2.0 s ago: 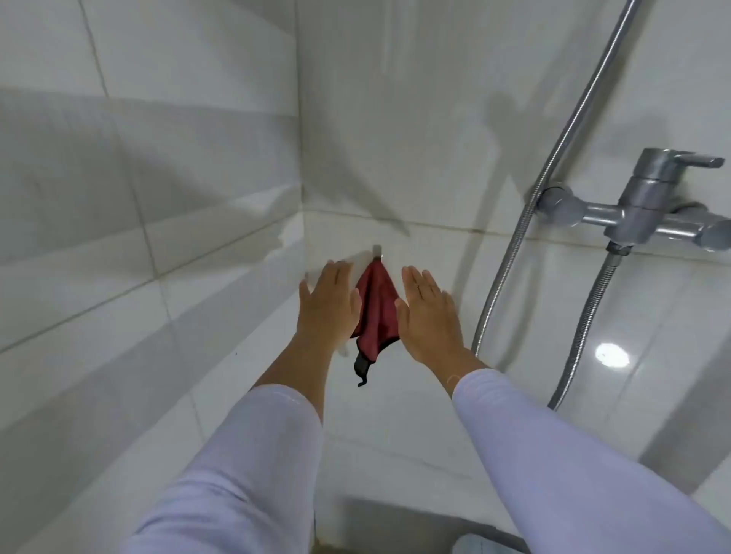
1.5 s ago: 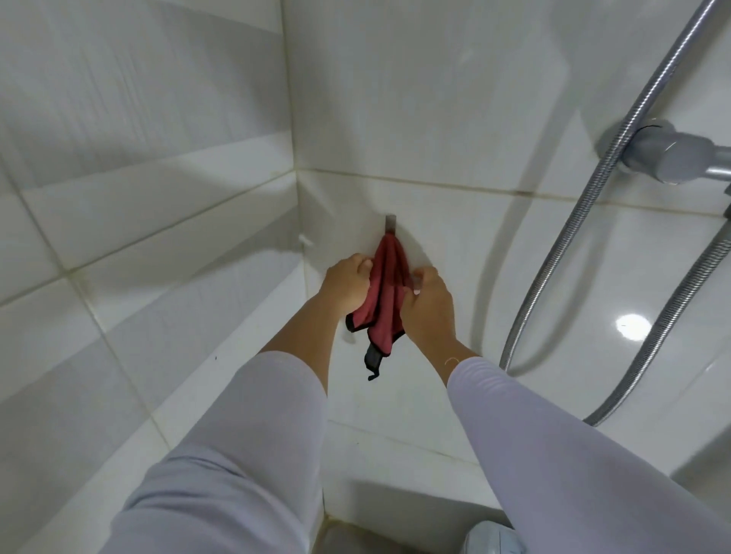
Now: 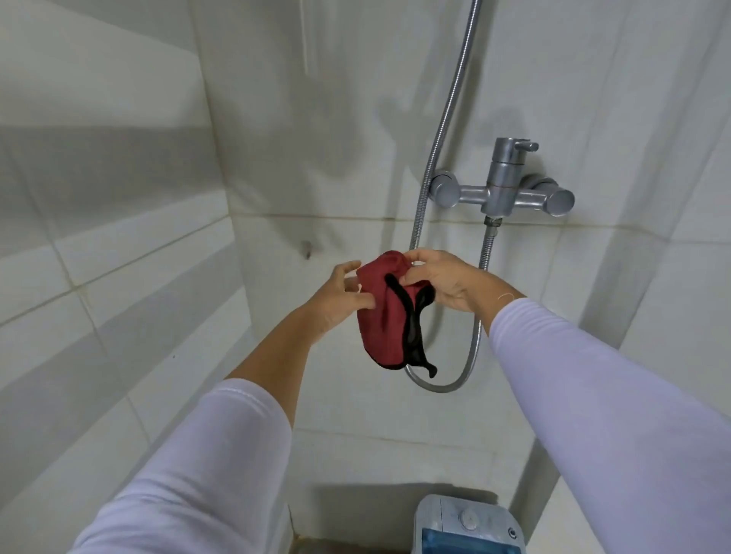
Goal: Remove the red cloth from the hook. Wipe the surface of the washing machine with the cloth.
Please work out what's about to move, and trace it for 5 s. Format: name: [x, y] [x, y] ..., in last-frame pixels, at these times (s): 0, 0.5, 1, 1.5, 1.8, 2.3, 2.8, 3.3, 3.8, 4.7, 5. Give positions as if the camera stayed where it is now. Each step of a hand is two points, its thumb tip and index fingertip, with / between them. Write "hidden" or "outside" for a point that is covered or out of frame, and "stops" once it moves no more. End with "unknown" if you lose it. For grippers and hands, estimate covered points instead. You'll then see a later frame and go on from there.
red cloth with black trim: [392, 311] [469, 324] [527, 381] [561, 432] [541, 481] [523, 522] outside [531, 542] [508, 518] [513, 537] [521, 544]
left hand: [377, 303]/[370, 268] [438, 315]/[450, 329] [500, 361]/[526, 360] [494, 415]/[479, 392] [482, 476]/[468, 440] [465, 531]/[455, 489] outside/[453, 518] outside/[458, 510] outside/[451, 509] stops
right hand: [399, 285]/[390, 267] [492, 314]/[475, 294] [524, 378]/[521, 343] [558, 432]/[556, 418] [540, 483]/[548, 469] [519, 523]/[527, 507] outside/[544, 543] [540, 547]/[535, 527] [515, 522]/[501, 504] [522, 547]/[509, 537] outside/[515, 540]

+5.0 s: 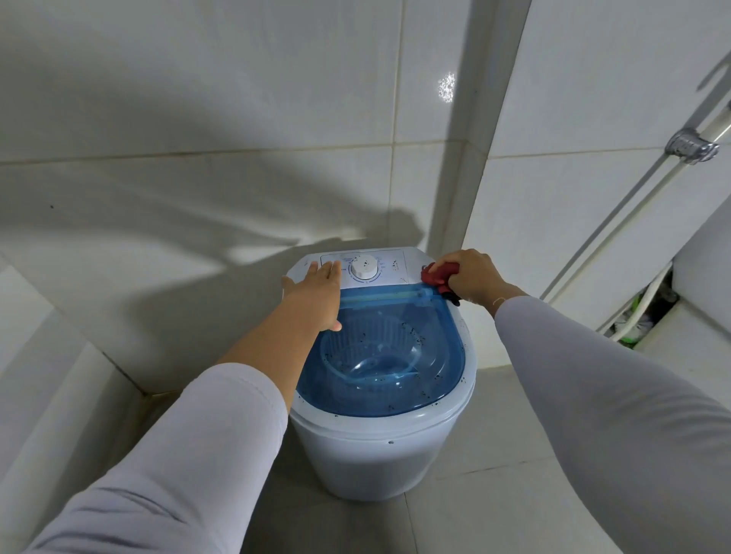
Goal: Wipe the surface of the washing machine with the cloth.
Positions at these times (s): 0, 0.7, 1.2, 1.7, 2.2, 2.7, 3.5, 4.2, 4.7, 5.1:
red cloth with black trim: [440, 278] [460, 310] [473, 342] [478, 389] [442, 432] [376, 446] [392, 416] [350, 396] [333, 418] [317, 404]
left hand: [336, 327]/[334, 260] [338, 323]/[322, 254] [342, 346]/[317, 275] [346, 388]/[319, 298] [345, 390]/[315, 303] [345, 389]/[304, 304] [334, 375]/[263, 326] [374, 414]/[258, 413] [380, 412]/[260, 402] [372, 412]/[257, 397]
right hand: [459, 279]/[432, 273] [452, 309]/[446, 307] [466, 340]/[461, 340] [466, 383]/[464, 382] [440, 427]/[426, 420] [366, 451]/[375, 438] [400, 415]/[366, 410] [364, 381]/[319, 398] [341, 409]/[307, 434] [323, 389]/[282, 412]

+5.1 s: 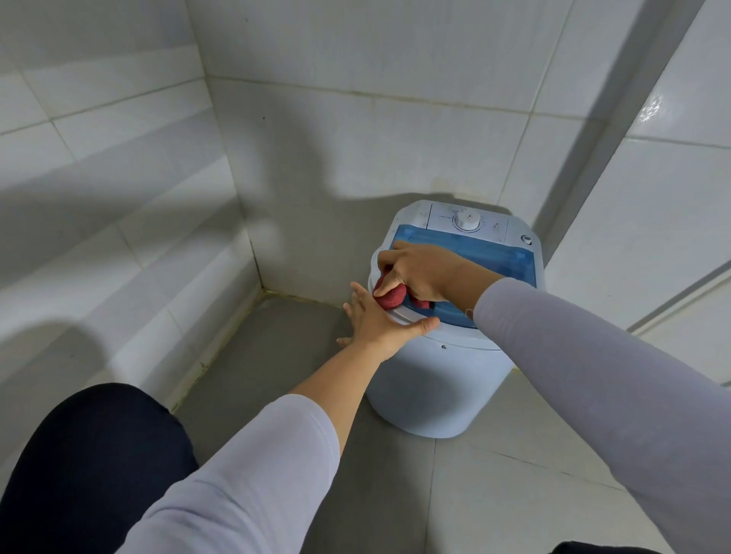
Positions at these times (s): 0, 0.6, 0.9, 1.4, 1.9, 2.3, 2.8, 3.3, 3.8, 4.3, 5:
red cloth with black trim: [396, 295] [387, 267] [390, 253] [396, 239] [403, 216] [403, 230] [408, 214] [428, 203] [453, 201] [441, 218] [477, 197]
left hand: [436, 317]/[352, 282] [397, 287]/[331, 241] [397, 291]/[340, 239] [397, 294]/[346, 239] [398, 246]/[350, 209] [398, 250]/[359, 205] [398, 252]/[365, 206] [397, 251]/[365, 204] [396, 250]/[367, 201] [396, 249]/[366, 201] [411, 218]/[384, 176]
right hand: [404, 285]/[369, 290] [394, 257]/[366, 259] [400, 245]/[371, 248] [408, 235]/[385, 234] [413, 212]/[387, 205] [409, 234]/[388, 223] [418, 215]/[400, 202] [434, 204]/[423, 193] [458, 196]/[446, 196] [457, 211]/[430, 222] [494, 191]/[462, 198]

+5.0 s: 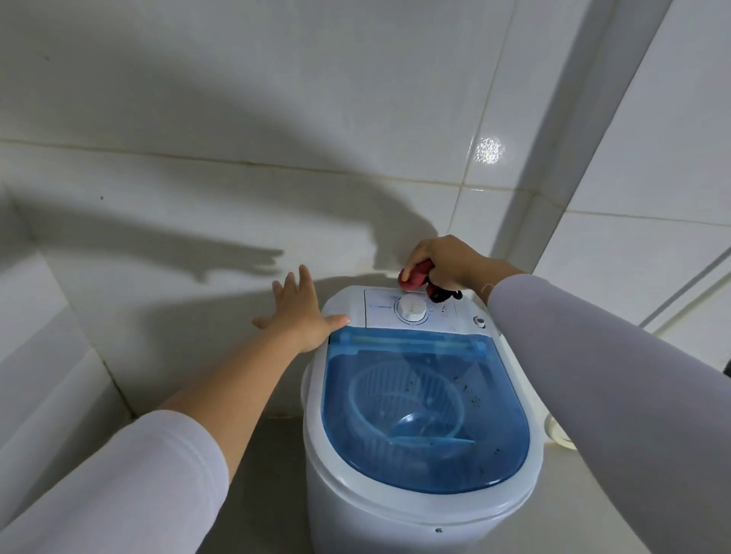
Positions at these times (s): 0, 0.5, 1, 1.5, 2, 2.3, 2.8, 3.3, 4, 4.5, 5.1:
red cloth with black trim: [421, 280] [432, 294] [445, 323] [452, 292] [420, 304] [425, 317] [461, 300] [354, 309] [331, 342] [372, 346] [460, 352]
left hand: [346, 316]/[300, 262] [351, 323]/[311, 265] [351, 322]/[305, 269] [351, 323]/[305, 268] [351, 323]/[305, 270] [350, 323]/[304, 270] [347, 316]/[287, 275] [339, 401]/[272, 322] stops
right hand: [439, 272]/[404, 283] [440, 296]/[409, 287] [456, 320]/[427, 310] [476, 285]/[435, 283] [434, 301]/[400, 294] [439, 313]/[404, 309] [481, 289]/[435, 287] [348, 308]/[339, 291] [331, 341]/[320, 327] [377, 340]/[359, 334] [473, 349]/[447, 343]

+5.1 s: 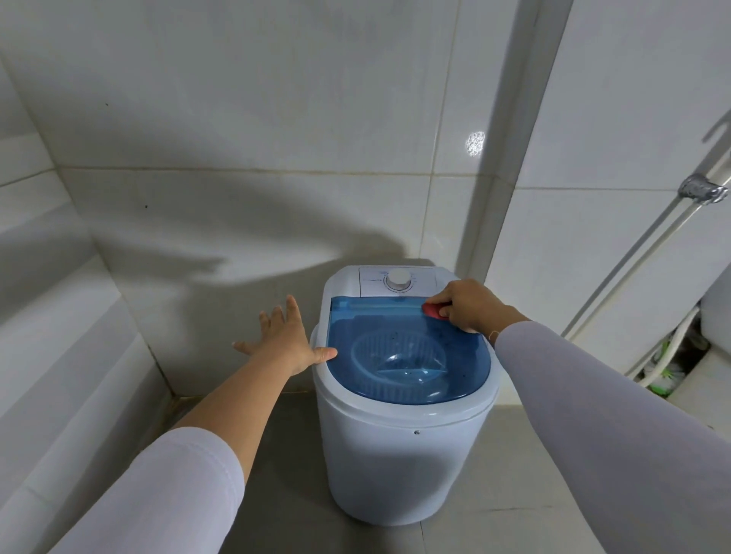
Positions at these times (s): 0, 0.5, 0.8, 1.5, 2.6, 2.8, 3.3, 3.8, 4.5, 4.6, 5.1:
red cloth with black trim: [437, 311] [449, 295] [344, 304] [367, 325] [410, 308] [346, 331] [351, 346] [381, 344] [470, 349] [477, 346] [343, 355]
left hand: [336, 349]/[287, 291] [341, 347]/[285, 288] [345, 366]/[281, 307] [343, 367]/[288, 304] [345, 373]/[279, 311] [348, 377]/[279, 315] [348, 378]/[285, 314] [348, 378]/[287, 311] [348, 378]/[287, 310] [348, 378]/[287, 311] [352, 384]/[283, 321]
right hand: [446, 306]/[427, 305] [453, 289]/[438, 279] [350, 302]/[336, 292] [375, 318]/[361, 313] [413, 305]/[397, 294] [349, 326]/[332, 318] [355, 341]/[341, 332] [388, 338]/[371, 331] [459, 348]/[461, 343] [466, 348]/[467, 343] [346, 351]/[327, 343]

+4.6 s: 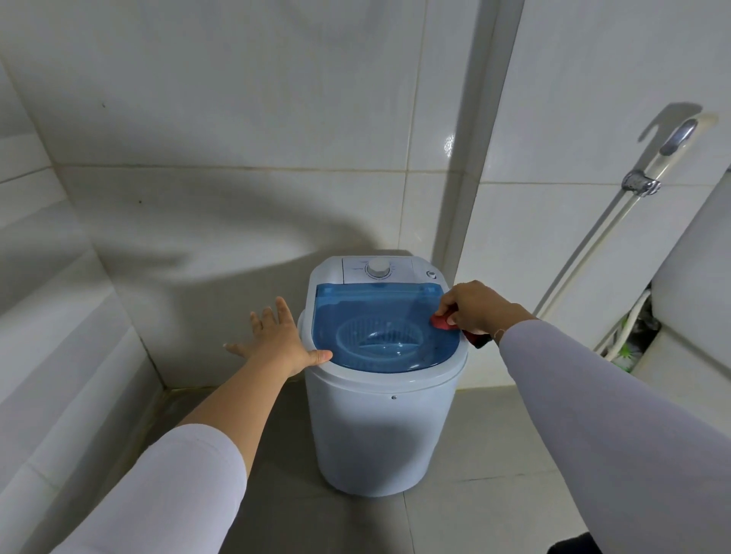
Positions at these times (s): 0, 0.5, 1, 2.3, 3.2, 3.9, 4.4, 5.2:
red cloth with black trim: [447, 322] [327, 332] [370, 336] [360, 333] [416, 360] [423, 320] [395, 339] [382, 337]
left hand: [332, 353]/[275, 295] [336, 357]/[272, 303] [335, 357]/[273, 304] [306, 315]/[258, 282] [319, 325]/[267, 288] [333, 329]/[285, 286] stops
right hand: [437, 323]/[438, 320] [330, 328]/[313, 322] [368, 331]/[358, 326] [359, 325]/[341, 321] [415, 353]/[399, 351] [431, 321]/[408, 294] [392, 335]/[380, 330] [375, 341]/[369, 338]

